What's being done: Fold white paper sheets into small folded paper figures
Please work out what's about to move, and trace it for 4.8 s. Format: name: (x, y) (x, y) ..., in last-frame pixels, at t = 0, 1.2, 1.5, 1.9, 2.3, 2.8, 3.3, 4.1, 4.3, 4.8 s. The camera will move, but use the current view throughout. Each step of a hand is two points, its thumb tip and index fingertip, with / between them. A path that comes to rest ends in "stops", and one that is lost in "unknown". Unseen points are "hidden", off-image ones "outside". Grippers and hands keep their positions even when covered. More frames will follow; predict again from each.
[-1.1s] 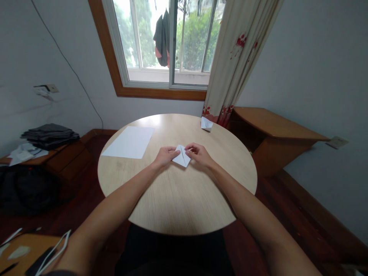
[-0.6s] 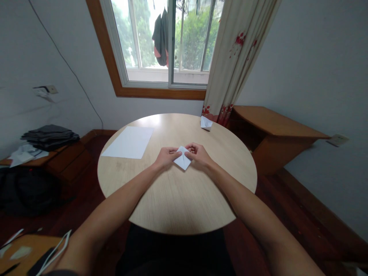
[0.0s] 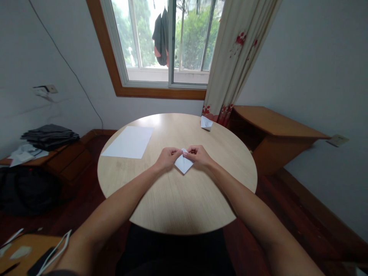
folded white paper boat: (183, 163) (186, 166) (185, 166) (186, 158) (184, 152) (187, 150) stops
right hand: (183, 155)/(186, 156) (186, 155)/(190, 159) (185, 155)/(188, 159) (187, 151)/(191, 155) (188, 145)/(188, 149) (190, 143)/(191, 147) (191, 143)/(193, 149) stops

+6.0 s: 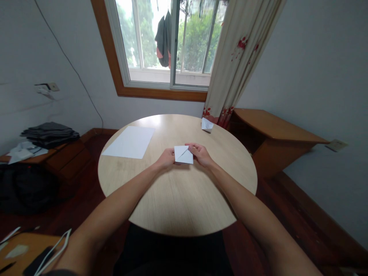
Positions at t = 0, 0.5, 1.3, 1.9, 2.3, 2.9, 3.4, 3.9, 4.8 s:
left hand: (185, 157)/(185, 156) (187, 154)/(185, 153) (185, 154)/(183, 155) (188, 156)/(186, 159) (184, 150)/(183, 154) (185, 153)/(182, 157) (188, 158)/(184, 161) (186, 156)/(184, 160) (179, 145)/(177, 152)
right hand: (189, 146)/(185, 146) (187, 149)/(184, 151) (192, 145)/(191, 150) (189, 147)/(191, 154) (186, 150)/(187, 159) (190, 148)/(191, 156) (192, 145)/(194, 155) (189, 150)/(192, 159) (184, 158)/(187, 161)

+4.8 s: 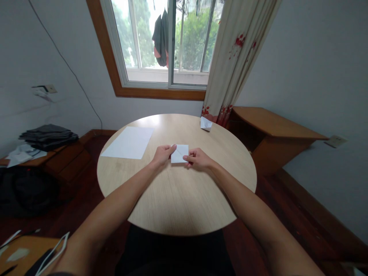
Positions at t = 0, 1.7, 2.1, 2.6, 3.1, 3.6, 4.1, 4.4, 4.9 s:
folded white paper boat: (179, 153) (180, 151) (183, 146) (183, 146) (179, 148) (180, 148) (181, 147) (182, 146) (180, 144)
left hand: (178, 145)/(176, 151) (172, 139)/(174, 149) (183, 149)/(179, 154) (183, 149)/(178, 142) (185, 153)/(176, 139) (184, 154)/(177, 138) (183, 156)/(177, 138) (182, 155)/(177, 139) (181, 149)/(175, 137)
right hand: (183, 157)/(186, 161) (186, 155)/(186, 157) (187, 149)/(188, 153) (188, 148)/(187, 148) (181, 158)/(180, 154) (183, 155)/(183, 147) (187, 152)/(187, 145) (188, 152)/(187, 144) (188, 148)/(187, 142)

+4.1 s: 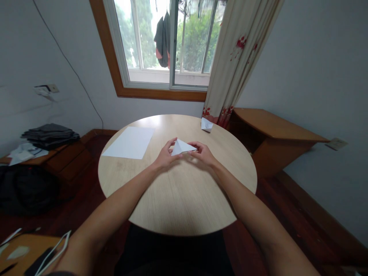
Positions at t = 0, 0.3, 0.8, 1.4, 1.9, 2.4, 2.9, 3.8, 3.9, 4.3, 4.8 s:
folded white paper boat: (182, 147) (183, 147) (181, 145) (182, 148) (184, 152) (184, 157) (184, 156) (183, 144) (183, 145) (179, 149) (179, 153)
left hand: (183, 156)/(178, 138) (183, 155)/(178, 139) (182, 150)/(176, 137) (183, 151)/(180, 140) (182, 151)/(180, 151) (184, 151)/(184, 151) (182, 149)/(182, 150) (168, 138)/(167, 140) (167, 138)/(166, 141) (169, 143)/(170, 144) (172, 143)/(172, 145)
right hand: (188, 153)/(187, 145) (189, 153)/(188, 144) (188, 149)/(187, 143) (183, 150)/(181, 155) (186, 152)/(187, 153) (185, 152)/(184, 153) (187, 149)/(185, 151) (198, 140)/(198, 144) (198, 141)/(197, 145) (184, 154)/(187, 141) (180, 161)/(180, 151)

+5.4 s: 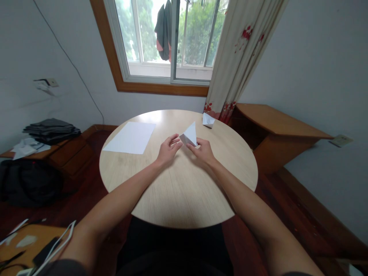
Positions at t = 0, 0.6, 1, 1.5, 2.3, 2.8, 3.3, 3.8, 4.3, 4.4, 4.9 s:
folded white paper boat: (189, 136) (186, 139) (186, 141) (185, 145) (185, 148) (186, 150) (186, 151) (188, 150) (183, 146) (183, 148) (188, 147)
left hand: (183, 143)/(179, 135) (185, 145)/(182, 136) (187, 145)/(188, 141) (186, 145)/(187, 145) (185, 144)/(184, 148) (182, 140)/(184, 148) (184, 149)/(184, 152) (187, 151)/(187, 156) (185, 149)/(187, 149) (187, 150)/(189, 151) (186, 144)/(192, 153)
right hand: (186, 144)/(188, 146) (185, 148)/(183, 147) (184, 147)/(187, 145) (186, 146)/(186, 143) (185, 148)/(187, 147) (186, 145)/(188, 145) (188, 148)/(187, 145) (188, 148)/(189, 145) (189, 141)/(187, 139) (188, 141)/(187, 142) (188, 139)/(190, 142)

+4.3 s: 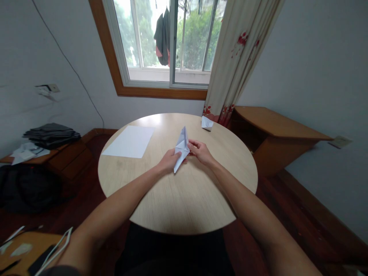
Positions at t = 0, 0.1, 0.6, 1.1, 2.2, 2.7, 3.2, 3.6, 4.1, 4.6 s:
folded white paper boat: (182, 150) (182, 151) (186, 150) (184, 149) (180, 151) (182, 148) (184, 150) (185, 151) (187, 146) (186, 141)
left hand: (184, 152)/(186, 153) (186, 153)/(188, 154) (185, 148)/(191, 156) (189, 155)/(187, 156) (187, 156)/(186, 158) (188, 160)/(186, 160) (189, 165)/(187, 163) (189, 165)/(187, 165) (184, 159)/(182, 159) (184, 146)/(184, 150)
right hand: (188, 144)/(185, 142) (187, 144)/(186, 146) (186, 143)/(189, 146) (188, 143)/(191, 151) (184, 151)/(186, 157) (184, 149)/(189, 156) (189, 145)/(191, 153) (190, 144)/(192, 150) (195, 139)/(197, 147) (197, 136)/(196, 143)

